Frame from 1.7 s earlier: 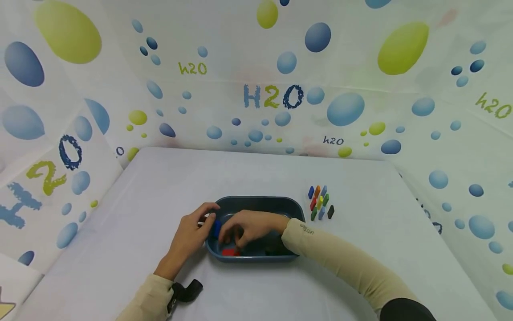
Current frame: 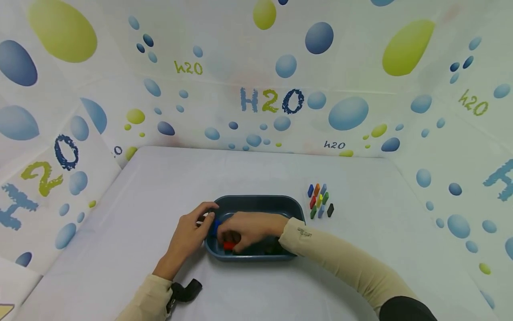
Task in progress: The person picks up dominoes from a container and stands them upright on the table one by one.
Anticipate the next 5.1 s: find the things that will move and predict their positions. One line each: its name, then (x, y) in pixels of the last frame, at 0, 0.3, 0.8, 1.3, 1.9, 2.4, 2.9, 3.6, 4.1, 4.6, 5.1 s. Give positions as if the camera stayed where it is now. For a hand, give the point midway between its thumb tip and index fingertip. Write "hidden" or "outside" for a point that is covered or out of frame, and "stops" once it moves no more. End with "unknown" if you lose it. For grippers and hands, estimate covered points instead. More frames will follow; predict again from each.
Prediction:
red domino: (229, 245) (228, 240) (232, 231) (238, 226) (254, 217) (277, 207) (302, 199) (328, 188) (334, 185) (334, 186) (331, 190)
right hand: (221, 248) (220, 241) (225, 233) (231, 228) (247, 218) (268, 208) (294, 201) (319, 189) (326, 185) (325, 184) (323, 191)

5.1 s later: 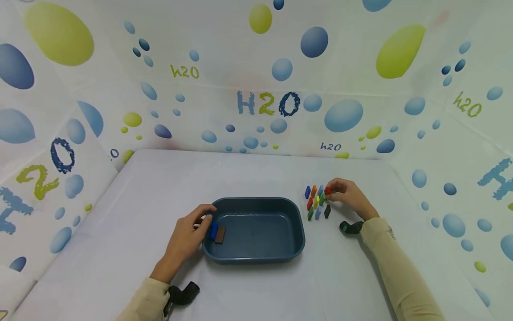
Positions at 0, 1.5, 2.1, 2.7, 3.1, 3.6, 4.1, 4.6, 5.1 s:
brown domino: (220, 235) (220, 235) (220, 235) (220, 235) (225, 236) (223, 239) (224, 233) (236, 219) (250, 210)
right hand: (319, 192) (264, 189) (222, 225) (217, 228) (218, 233) (218, 236) (219, 231) (230, 217) (244, 208)

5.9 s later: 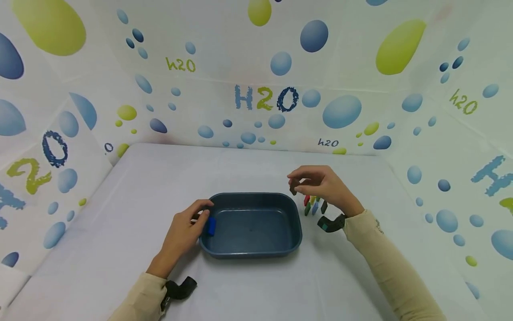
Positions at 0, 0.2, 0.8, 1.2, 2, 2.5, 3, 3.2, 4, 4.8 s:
brown domino: (293, 187) (303, 186) (321, 186) (325, 188) (329, 194) stops
right hand: (286, 184) (296, 183) (315, 181) (322, 182) (324, 190) (322, 195) (320, 197) (321, 197) (325, 180) (248, 190)

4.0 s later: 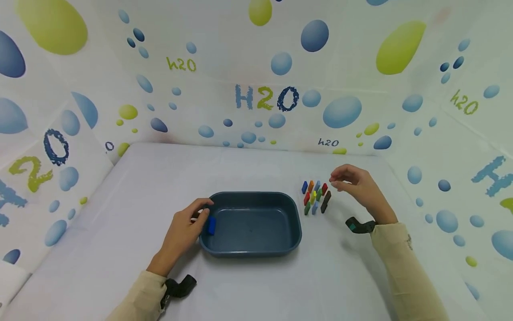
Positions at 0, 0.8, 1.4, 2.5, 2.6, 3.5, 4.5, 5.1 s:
blue domino: (212, 226) (212, 226) (212, 226) (209, 229) (209, 229) (213, 242) (227, 229) (245, 206)
right hand: (325, 180) (248, 189) (218, 213) (211, 227) (210, 225) (207, 238) (216, 229) (233, 207)

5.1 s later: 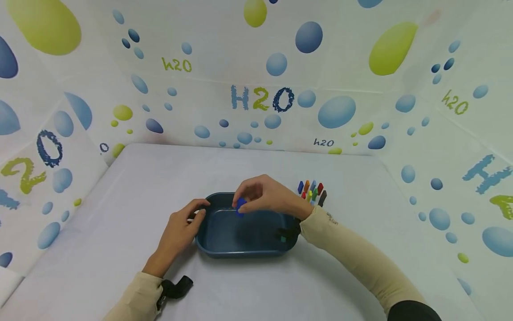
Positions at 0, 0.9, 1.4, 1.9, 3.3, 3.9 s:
blue domino: (241, 206) (286, 186) (303, 183) (320, 184) (331, 200) (329, 203)
right hand: (230, 207) (274, 185) (294, 181) (310, 181) (321, 199) (319, 203)

